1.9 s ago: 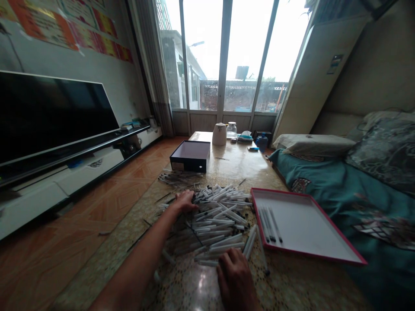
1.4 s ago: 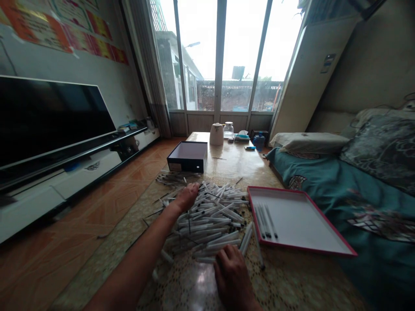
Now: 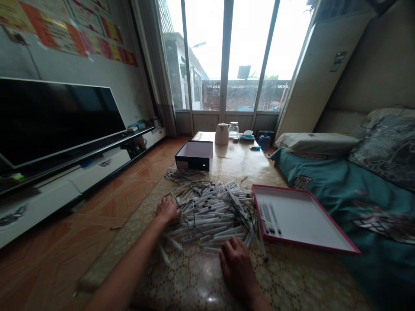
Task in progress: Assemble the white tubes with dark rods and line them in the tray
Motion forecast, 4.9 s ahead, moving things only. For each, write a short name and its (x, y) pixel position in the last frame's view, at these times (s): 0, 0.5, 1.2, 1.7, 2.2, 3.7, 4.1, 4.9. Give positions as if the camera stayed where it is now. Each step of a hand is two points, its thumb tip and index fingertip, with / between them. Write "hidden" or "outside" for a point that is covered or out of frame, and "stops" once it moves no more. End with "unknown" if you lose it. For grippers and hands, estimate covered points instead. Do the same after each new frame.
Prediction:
white pen tube: hidden hidden (217, 254) (212, 256) (206, 242) (197, 235) stops
right hand: (225, 252)/(223, 255) (226, 251)/(223, 253) (231, 256)/(227, 254) (223, 254)/(220, 253) (221, 254)/(217, 250) (257, 239)/(251, 239) (252, 237)/(247, 236) (252, 236)/(245, 236)

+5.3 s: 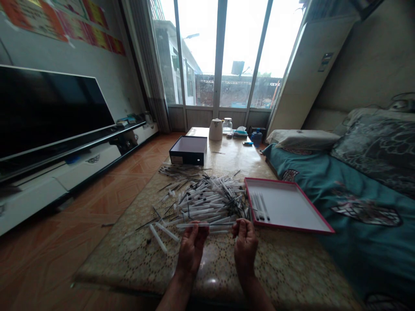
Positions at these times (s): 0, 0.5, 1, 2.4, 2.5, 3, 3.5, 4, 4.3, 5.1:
white pen tube: (193, 225) (197, 224) (197, 225) (200, 226) stops
thin dark rod: (224, 224) (203, 225) hidden hidden hidden hidden hidden hidden hidden hidden
left hand: (200, 227)/(198, 224) (204, 227)/(203, 224) (202, 226)/(202, 224) (204, 226)/(203, 225) (205, 226)/(204, 225) (205, 227)/(205, 225) stops
right hand: (243, 221)/(238, 222) (214, 234)/(214, 220) (257, 240)/(259, 242) (219, 232)/(219, 227) (219, 232)/(218, 227) (221, 229)/(217, 235) (221, 229)/(218, 236) (222, 230)/(218, 238) stops

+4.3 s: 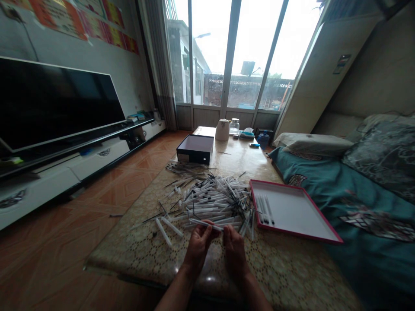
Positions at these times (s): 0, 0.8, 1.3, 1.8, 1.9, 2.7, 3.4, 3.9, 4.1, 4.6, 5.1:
white pen tube: (206, 224) (205, 224) (205, 223) (205, 225) (206, 225) (223, 218) (217, 222) (208, 225) (209, 226) (208, 227) (212, 226)
small white end cap: hidden hidden hidden hidden hidden (201, 193) (196, 206) (194, 214) (197, 218) hidden hidden
left hand: (212, 226)/(212, 224) (211, 226)/(212, 224) (211, 226)/(212, 224) (213, 227)/(214, 225) (215, 227)/(215, 225) (202, 197)/(205, 196) (201, 207)/(199, 206) (196, 212)/(193, 212) (200, 216)/(196, 217) (198, 222)/(196, 221) (203, 219)/(202, 219)
right hand: (226, 228)/(223, 239) (225, 227)/(223, 239) (226, 228)/(223, 238) (226, 228)/(221, 234) (225, 229)/(220, 225) (228, 226)/(224, 221) (224, 232)/(218, 226) (218, 235)/(215, 234) (218, 235)/(214, 234) (217, 231)/(218, 236) (218, 229)/(220, 239)

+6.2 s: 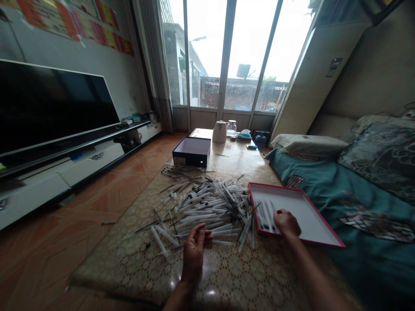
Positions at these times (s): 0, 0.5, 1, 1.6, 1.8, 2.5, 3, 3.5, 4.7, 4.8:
right hand: (276, 213)/(275, 214) (257, 196)/(253, 191) (258, 204)/(254, 197) (257, 202)/(253, 195) (259, 202)/(253, 197) (258, 205)/(258, 204) (260, 209)/(259, 205) (265, 219)/(261, 215) (264, 207)/(263, 203) (268, 206)/(267, 203)

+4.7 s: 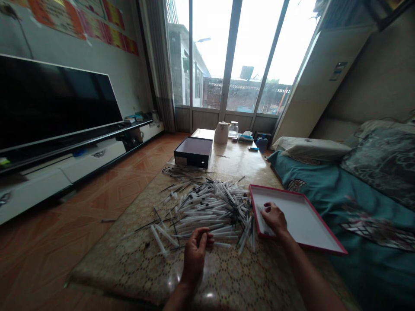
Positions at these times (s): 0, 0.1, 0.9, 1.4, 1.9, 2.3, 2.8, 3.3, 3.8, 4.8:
thin dark rod: hidden hidden hidden hidden hidden hidden hidden (231, 226) (234, 221) (213, 223)
left hand: (209, 233)/(209, 231) (209, 233)/(209, 231) (210, 233)/(210, 231) (209, 235)/(211, 234) (205, 233)/(210, 234) (210, 222)/(213, 224) (204, 227)/(201, 225) (203, 228)/(197, 228) (198, 226)/(196, 227) (202, 225)/(201, 224)
right hand: (265, 210)/(264, 206) (269, 210)/(268, 206) (268, 213)/(267, 211) (271, 219)/(267, 214) (240, 230)/(238, 227) (239, 230)/(236, 226) (236, 235)/(229, 227) (236, 234)/(228, 232) (249, 220)/(246, 217) (228, 224)/(227, 219)

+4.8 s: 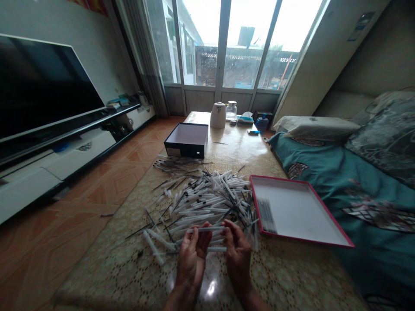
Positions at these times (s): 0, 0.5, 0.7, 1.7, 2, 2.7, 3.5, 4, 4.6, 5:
white pen tube: (205, 229) (197, 231) (196, 229) (197, 227) (196, 227) (199, 228) stops
small dark pen tip: hidden hidden (205, 201) (216, 227) (216, 227) (218, 229) (218, 229) (220, 230) stops
right hand: (228, 231)/(226, 223) (215, 208)/(210, 208) (208, 203)/(203, 203) (217, 232)/(216, 227) (217, 231)/(215, 227) (218, 230)/(217, 237) (219, 230)/(218, 237) (222, 228)/(221, 242) stops

